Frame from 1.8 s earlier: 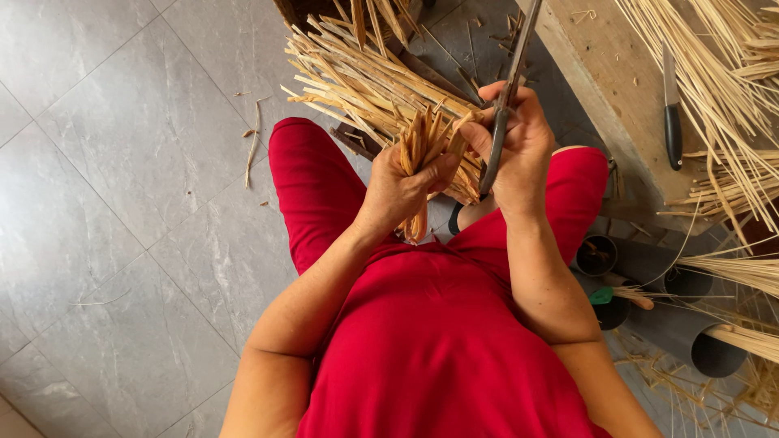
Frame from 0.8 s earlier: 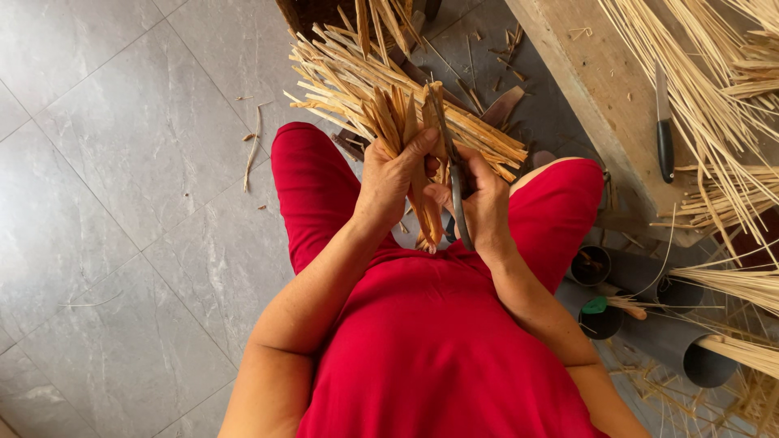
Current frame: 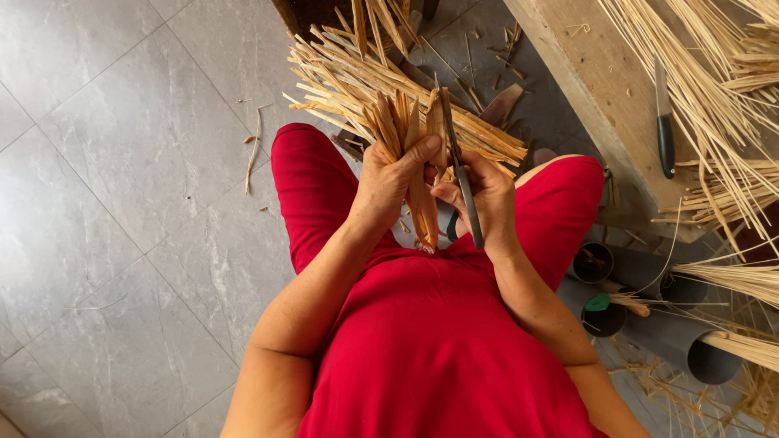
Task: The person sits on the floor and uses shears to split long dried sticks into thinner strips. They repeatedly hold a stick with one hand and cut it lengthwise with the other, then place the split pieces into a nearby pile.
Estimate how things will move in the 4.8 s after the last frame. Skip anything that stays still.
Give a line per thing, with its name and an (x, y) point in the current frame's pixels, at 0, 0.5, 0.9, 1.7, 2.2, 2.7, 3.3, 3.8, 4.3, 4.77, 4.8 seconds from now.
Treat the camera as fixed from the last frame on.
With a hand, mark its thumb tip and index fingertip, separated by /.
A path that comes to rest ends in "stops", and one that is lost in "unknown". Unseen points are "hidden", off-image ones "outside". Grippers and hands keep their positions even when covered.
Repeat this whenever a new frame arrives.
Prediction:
large metal scissors: (456, 161) (465, 158) (480, 149) (467, 174) (461, 168) (473, 162) (477, 164) (482, 152) (503, 136) (517, 124) (520, 120)
bundle of dried stalks: (409, 156) (415, 164) (412, 161) (410, 152) (410, 152) (416, 165) (315, 141) (375, 156) (440, 166) (449, 145) (449, 144)
left hand: (431, 140)/(433, 149) (440, 152)/(443, 157) (434, 148)/(440, 143) (435, 143)/(435, 142) (438, 144)/(436, 147) (442, 161)/(445, 162) (331, 121)/(327, 106) (404, 147)/(402, 139) (449, 173)/(463, 146) (456, 153)/(440, 146) (458, 155)/(442, 148)
right hand: (434, 188)/(443, 161) (440, 182)/(453, 157) (449, 173)/(459, 146) (447, 192)/(447, 157) (445, 188)/(446, 172) (455, 183)/(453, 167) (472, 176)/(482, 158) (474, 170)/(483, 152) (508, 146)/(494, 129) (484, 136)/(504, 112) (484, 134)/(504, 111)

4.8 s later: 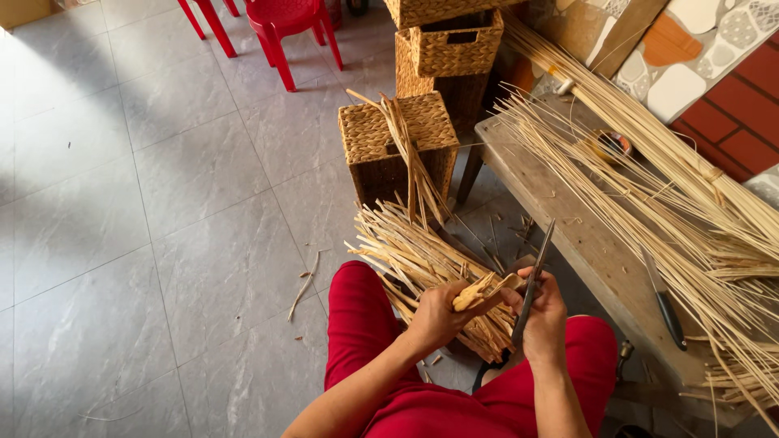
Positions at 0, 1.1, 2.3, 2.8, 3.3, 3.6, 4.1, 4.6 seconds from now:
large metal scissors: (533, 283) (492, 311) (496, 311) (495, 310) (520, 300) (524, 305) (497, 323) (499, 319)
bundle of dried stalks: (477, 296) (443, 281) (452, 297) (450, 302) (461, 320) (454, 299) (455, 300) (459, 304)
left hand: (484, 305)/(471, 298) (459, 273)/(459, 270) (475, 294)/(474, 287) (469, 299)/(470, 292) (486, 321)/(497, 311) (472, 292)/(472, 288) (472, 292)/(475, 283) (478, 297)/(477, 294)
right hand: (505, 291)/(520, 276) (467, 333)/(487, 287) (477, 330)/(484, 304) (472, 327)/(483, 306) (504, 333)/(494, 308) (504, 325)/(501, 296) (476, 334)/(484, 305) (482, 333)/(484, 314)

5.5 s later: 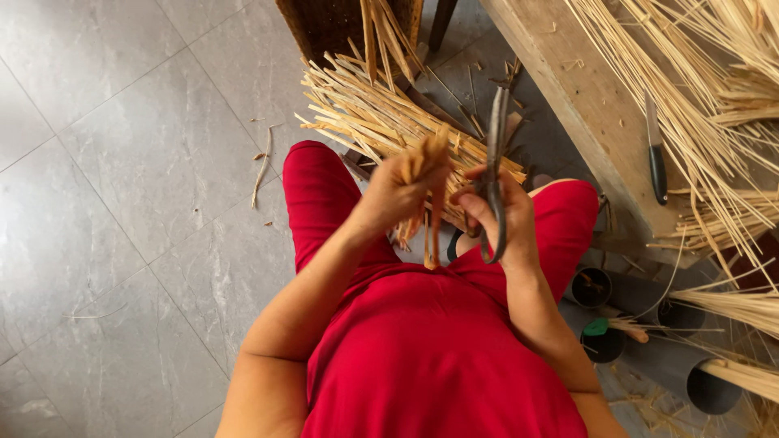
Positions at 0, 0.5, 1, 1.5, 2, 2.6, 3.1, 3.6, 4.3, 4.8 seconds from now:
large metal scissors: (493, 176) (578, 178) (587, 167) (588, 158) (588, 164) (594, 180) (592, 191) (588, 194) (561, 169) (511, 199)
bundle of dried stalks: (422, 183) (423, 37) outside outside outside (397, 58) stops
single dried stalk: hidden hidden hidden hidden hidden hidden hidden (477, 136) (504, 199) (479, 187)
right hand: (467, 196)/(472, 175) (557, 175)/(559, 168) (571, 168)/(570, 160) (572, 159)/(570, 153) (573, 164)/(570, 159) (581, 182)/(577, 175) (578, 192)/(575, 185) (569, 195)/(572, 185) (509, 190)/(537, 164) (476, 230)/(506, 182)

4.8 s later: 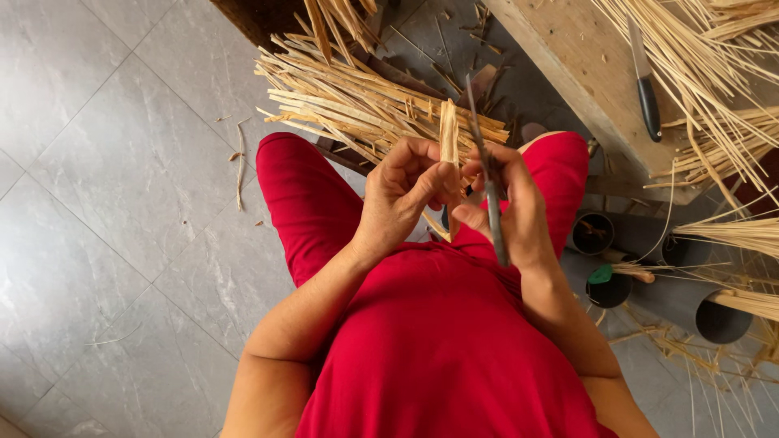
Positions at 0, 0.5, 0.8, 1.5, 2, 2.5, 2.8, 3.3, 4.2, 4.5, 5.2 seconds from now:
large metal scissors: (487, 170) (468, 181) (469, 172) (475, 173) (488, 169) (473, 178) (465, 186) (467, 179) (543, 166) (543, 165) (535, 125)
single dried stalk: (449, 164) (451, 165) (455, 169) (462, 180) (449, 178) (440, 173) (443, 177) (448, 181) (413, 151) (399, 157) (431, 171)
left hand: (441, 167)/(442, 160) (444, 168)/(443, 162) (447, 173)/(445, 172) (453, 183)/(452, 185) (443, 177)/(443, 171) (433, 160)/(440, 159) (437, 161)/(442, 163) (441, 168)/(446, 171) (438, 134)/(434, 136) (441, 145)/(445, 137) (467, 179)/(469, 176)
right hand: (454, 211)/(480, 151) (438, 210)/(462, 164) (442, 210)/(463, 163) (452, 213)/(464, 170) (458, 199)/(465, 170) (456, 209)/(452, 166) (445, 217)/(445, 173) (447, 208)/(448, 178) (524, 173)/(540, 153) (526, 179)/(539, 159) (497, 163)/(538, 109)

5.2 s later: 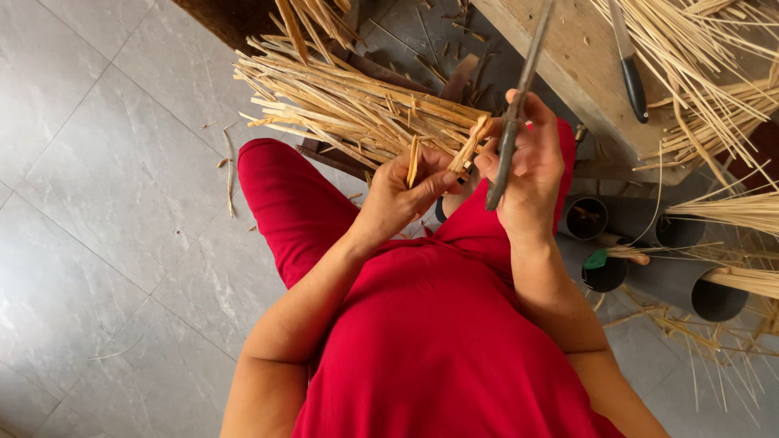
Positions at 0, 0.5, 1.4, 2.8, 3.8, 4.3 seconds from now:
large metal scissors: (514, 116) (511, 120) (532, 117) (439, 179) (446, 172) (464, 159)
single dried stalk: (413, 168) (411, 195) (402, 181) (382, 157) (385, 167) (378, 170)
single dried stalk: (463, 158) (458, 192) (463, 176) (418, 152) (428, 173) (437, 180)
left hand: (449, 174)/(451, 170) (447, 197)/(461, 207) (439, 195)/(450, 192) (410, 148)/(406, 144) (419, 162)/(420, 161) (416, 163)/(431, 158)
right hand: (478, 157)/(516, 99) (475, 178)/(489, 112) (477, 154)/(509, 111) (408, 219)/(437, 153) (423, 208)/(439, 171) (438, 200)/(439, 161)

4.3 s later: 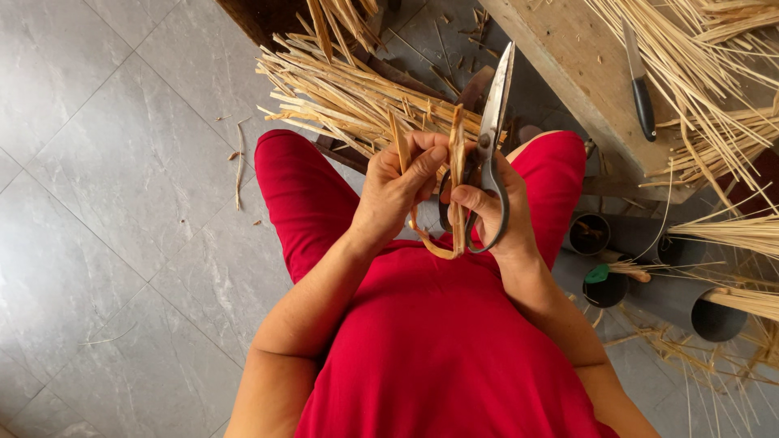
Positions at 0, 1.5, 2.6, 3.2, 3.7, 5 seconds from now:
large metal scissors: (484, 152) (539, 103) (457, 170) (467, 167) (506, 144) (540, 133)
single dried stalk: (402, 156) (418, 162) (399, 147) (404, 153) (248, 86) (422, 157)
single dried stalk: (458, 170) (471, 162) (437, 166) (444, 170) (230, 117) (444, 148)
left hand: (440, 151)/(454, 148) (458, 177)/(462, 172) (435, 147)/(438, 148) (442, 158)/(445, 163) (247, 98)/(243, 86) (464, 160)/(464, 142)
right hand: (457, 190)/(459, 154) (483, 139)/(508, 101) (444, 202)/(441, 168) (455, 192)/(446, 173) (480, 159)/(493, 142) (511, 166)/(521, 129)

